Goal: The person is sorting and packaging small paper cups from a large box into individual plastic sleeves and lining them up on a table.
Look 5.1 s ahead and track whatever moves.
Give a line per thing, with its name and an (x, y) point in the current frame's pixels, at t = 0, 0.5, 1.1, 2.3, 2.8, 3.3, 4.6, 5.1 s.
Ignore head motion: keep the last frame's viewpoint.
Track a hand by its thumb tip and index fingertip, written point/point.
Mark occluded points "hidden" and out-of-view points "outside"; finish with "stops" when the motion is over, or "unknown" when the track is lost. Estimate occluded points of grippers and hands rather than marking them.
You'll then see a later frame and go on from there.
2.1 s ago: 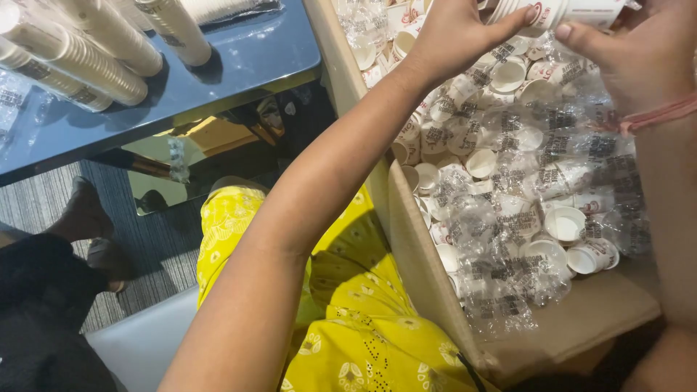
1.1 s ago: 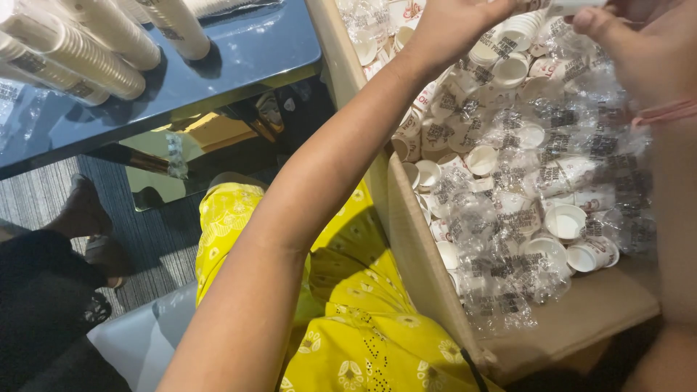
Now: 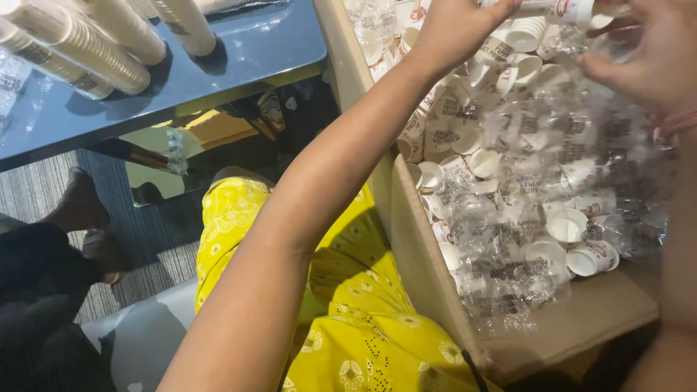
long stack of white paper cups: (534, 5) (537, 6) (551, 24) hidden hidden (531, 6) outside (524, 8)
white paper cup with red print: hidden (489, 84) (489, 84) (489, 84) (523, 58) (563, 27) hidden hidden
short stack of white paper cups: hidden hidden hidden hidden hidden hidden (559, 26) (602, 5)
left hand: (515, 2)/outside outside (548, 33)/(539, 6) unknown
right hand: (578, 55)/(592, 24) (575, 44)/(606, 23) (551, 58)/(579, 14) (551, 55)/(554, 34) (459, 139)/(452, 96) (520, 63)/(547, 36) (603, 36)/(608, 15) (613, 5)/(607, 5)

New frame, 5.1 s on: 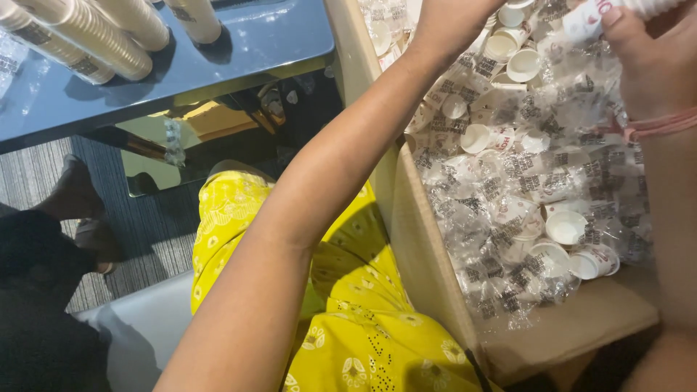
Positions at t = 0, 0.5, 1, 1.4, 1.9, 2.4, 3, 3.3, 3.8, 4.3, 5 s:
long stack of white paper cups: (536, 12) (550, 22) (565, 34) (567, 27) (568, 29) (567, 34) (560, 36) (558, 35) (554, 42) stops
short stack of white paper cups: (615, 11) (603, 26) hidden hidden hidden hidden hidden hidden hidden hidden hidden
right hand: (627, 11)/(621, 11) (576, 33)/(596, 10) (557, 60)/(579, 26) (569, 56)/(588, 24) (566, 63)/(582, 30) (553, 67)/(585, 30) (556, 74)/(591, 40) (555, 76)/(585, 41) (548, 75)/(579, 41) (550, 69)/(582, 44) (554, 71)/(579, 48)

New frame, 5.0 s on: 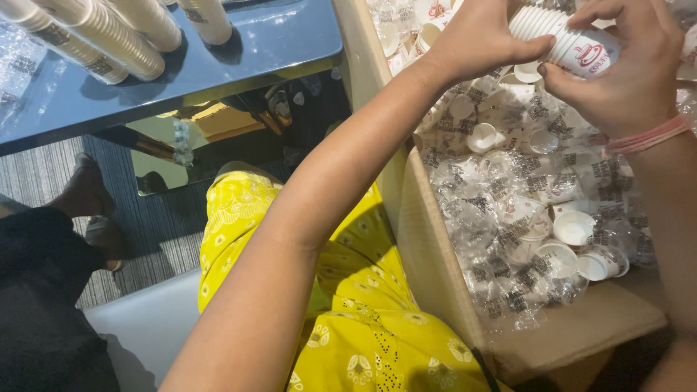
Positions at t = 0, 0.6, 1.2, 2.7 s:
long stack of white paper cups: (564, 40) (567, 49) (571, 29) (578, 31)
left hand: (552, 43)/(549, 1) (542, 51)/outside (552, 42)/outside (558, 61)/(555, 9)
right hand: (564, 68)/(590, 44) (558, 76)/(574, 56) (558, 66)/(586, 31) (569, 63)/(597, 4)

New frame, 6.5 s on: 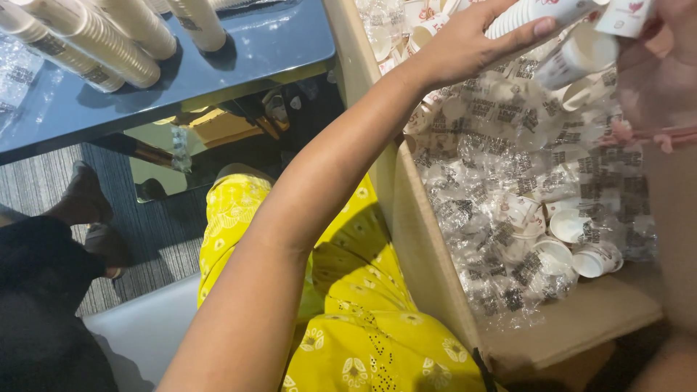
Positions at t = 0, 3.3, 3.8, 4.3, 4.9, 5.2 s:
long stack of white paper cups: (539, 13) (546, 19) (551, 20) (554, 16) (575, 19) (569, 23)
left hand: (542, 32)/(541, 19) (535, 47)/outside (534, 48)/outside unknown
right hand: (612, 77)/(618, 53) (599, 97)/(602, 78) unknown

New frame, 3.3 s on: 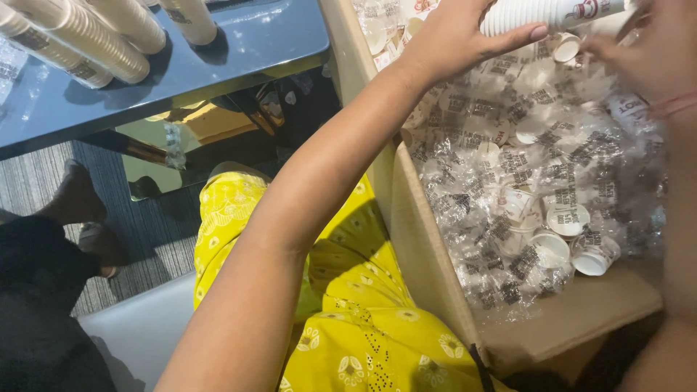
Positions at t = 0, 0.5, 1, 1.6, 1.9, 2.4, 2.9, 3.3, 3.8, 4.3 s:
long stack of white paper cups: (550, 13) (555, 14) (557, 10) (580, 13) (574, 16) (571, 22) (575, 22) (575, 22) (575, 23) (560, 41)

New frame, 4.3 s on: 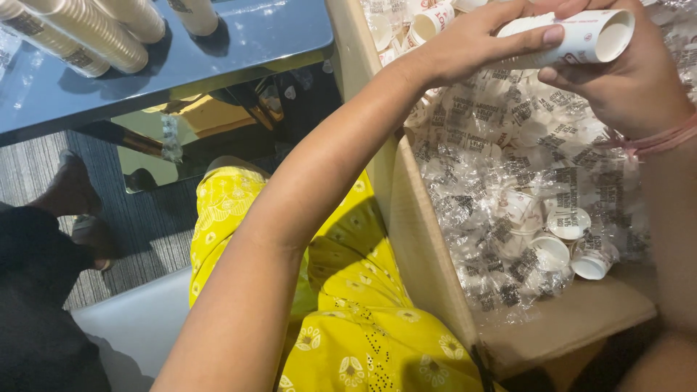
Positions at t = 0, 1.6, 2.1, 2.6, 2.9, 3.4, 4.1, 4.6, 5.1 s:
long stack of white paper cups: (566, 39) hidden (537, 6) (552, 18) (527, 10) outside (566, 12) (554, 26) (536, 34)
white paper cup with red print: hidden (539, 41) (595, 12) hidden hidden hidden hidden hidden hidden
right hand: (546, 71)/(569, 21) (541, 38)/(528, 36) (567, 41)/outside (543, 56)/outside (478, 88)/(491, 49) (477, 110)/(467, 93) (616, 25)/outside (578, 41)/(591, 0) (557, 40)/outside

